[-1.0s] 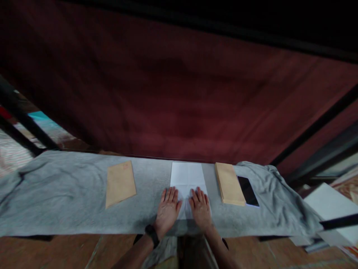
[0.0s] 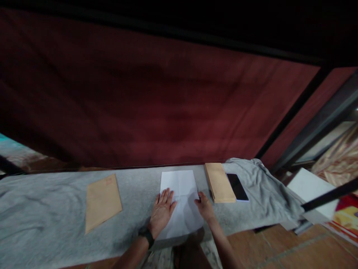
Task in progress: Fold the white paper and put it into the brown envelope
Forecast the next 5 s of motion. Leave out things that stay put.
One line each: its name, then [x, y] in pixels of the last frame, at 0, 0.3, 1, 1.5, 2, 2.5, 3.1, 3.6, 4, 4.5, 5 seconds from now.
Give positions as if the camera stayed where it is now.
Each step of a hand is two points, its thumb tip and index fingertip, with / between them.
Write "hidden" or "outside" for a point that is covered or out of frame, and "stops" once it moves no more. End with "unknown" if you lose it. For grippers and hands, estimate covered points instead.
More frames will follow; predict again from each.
left hand: [175, 203]/[173, 193] [182, 197]/[180, 186] [178, 196]/[181, 186] [175, 188]/[178, 179] [171, 188]/[169, 179] [175, 208]/[174, 196] [169, 218]/[168, 204] [179, 229]/[180, 213] [174, 232]/[174, 214] [168, 239]/[171, 219] [167, 238]/[173, 225]
right hand: [197, 200]/[195, 195] [197, 194]/[197, 189] [182, 191]/[181, 182] [180, 183]/[179, 177] [178, 182]/[180, 175] [179, 193]/[181, 184] [188, 216]/[192, 203] [188, 215]/[190, 202] [188, 219]/[189, 205] [192, 220]/[192, 206] [200, 221]/[199, 209]

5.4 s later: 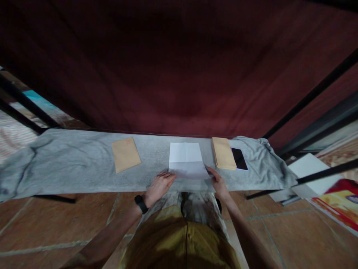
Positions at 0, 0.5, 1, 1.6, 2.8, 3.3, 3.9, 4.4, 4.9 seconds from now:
left hand: [174, 180]/[179, 179] [173, 166]/[170, 156] [171, 167]/[168, 157] [184, 165]/[185, 158] [186, 165]/[187, 157] [185, 165]/[187, 157] [174, 162]/[172, 154] [181, 165]/[181, 157] [174, 160]/[173, 158]
right hand: [212, 180]/[207, 169] [204, 166]/[202, 166] [202, 165]/[202, 163] [187, 161]/[185, 156] [188, 161]/[185, 156] [187, 162]/[185, 156] [191, 162]/[194, 155] [189, 173]/[189, 164] [189, 173]/[189, 164]

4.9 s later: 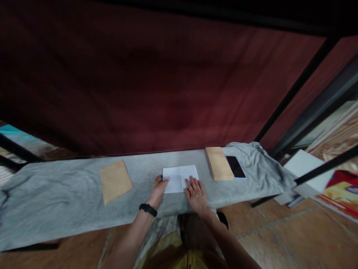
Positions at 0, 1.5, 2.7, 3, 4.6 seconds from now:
white sheet of paper: [180, 179] [180, 183] [178, 185] [179, 184] [180, 187]
left hand: [169, 180]/[168, 177] [168, 192]/[167, 186] [171, 191]/[173, 182] [179, 190]/[176, 179] [166, 192]/[160, 186]
right hand: [186, 190]/[186, 181] [194, 193]/[188, 189] [181, 195]/[181, 183] [184, 194]/[184, 182] [193, 184]/[191, 183]

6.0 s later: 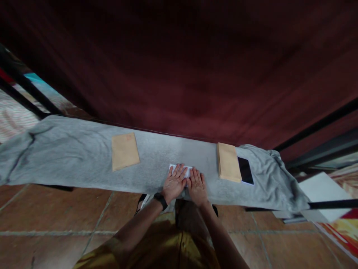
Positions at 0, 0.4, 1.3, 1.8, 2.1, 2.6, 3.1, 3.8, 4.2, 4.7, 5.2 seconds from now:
left hand: [185, 180]/[188, 170] [188, 180]/[190, 171] [176, 183]/[176, 172] [177, 184]/[175, 171] [174, 180]/[167, 165] [186, 189]/[186, 177] [186, 184]/[187, 175] [184, 178]/[183, 167] [183, 175]/[182, 166] [179, 167]/[182, 167] [176, 181]/[181, 183]
right hand: [189, 182]/[190, 171] [192, 190]/[193, 179] [191, 183]/[189, 175] [193, 173]/[190, 168] [195, 164]/[194, 164] [193, 190]/[189, 184] [190, 187]/[185, 176] [190, 184]/[186, 178] [190, 183]/[185, 176] [190, 178]/[192, 169] [199, 184]/[192, 181]

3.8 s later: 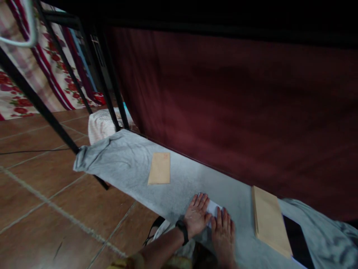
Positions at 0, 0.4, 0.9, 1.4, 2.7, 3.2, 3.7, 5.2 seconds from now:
brown envelope with red stamp mark: [160, 168] [160, 168] [160, 168] [160, 168] hidden hidden [194, 196] [209, 222]
left hand: [212, 216]/[211, 201] [210, 212]/[210, 200] [207, 201]/[211, 202] [205, 217]/[209, 221] unknown
right hand: [217, 227]/[212, 217] [216, 225]/[212, 214] [218, 219]/[221, 207] [230, 233]/[221, 224] [208, 224]/[210, 210] [208, 221]/[211, 209] [214, 222]/[209, 213] unknown

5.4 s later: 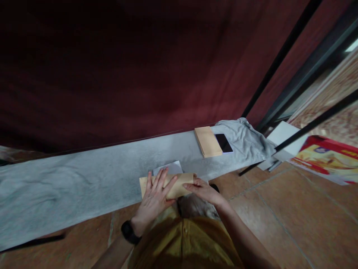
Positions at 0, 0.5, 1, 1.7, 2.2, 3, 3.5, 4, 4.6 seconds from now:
white sheet of paper: [170, 170] [170, 175] [172, 176] [177, 160] [180, 163] [181, 167] stops
brown envelope with red stamp mark: [167, 187] [139, 202] [138, 207] [150, 196] [156, 194] [158, 191] [163, 186] [164, 183] [165, 182]
left hand: [172, 197]/[176, 177] [144, 213]/[123, 192] [143, 219]/[126, 199] [158, 201]/[143, 185] [163, 201]/[153, 182] [166, 198]/[154, 180] [168, 196]/[159, 176] [171, 194]/[161, 174] [169, 192]/[164, 173]
right hand: [184, 186]/[180, 188] [170, 168]/[166, 164] [168, 174]/[165, 169] [180, 164]/[183, 163] [185, 164]/[187, 164] [191, 168]/[192, 165] [187, 172]/[186, 176] unknown

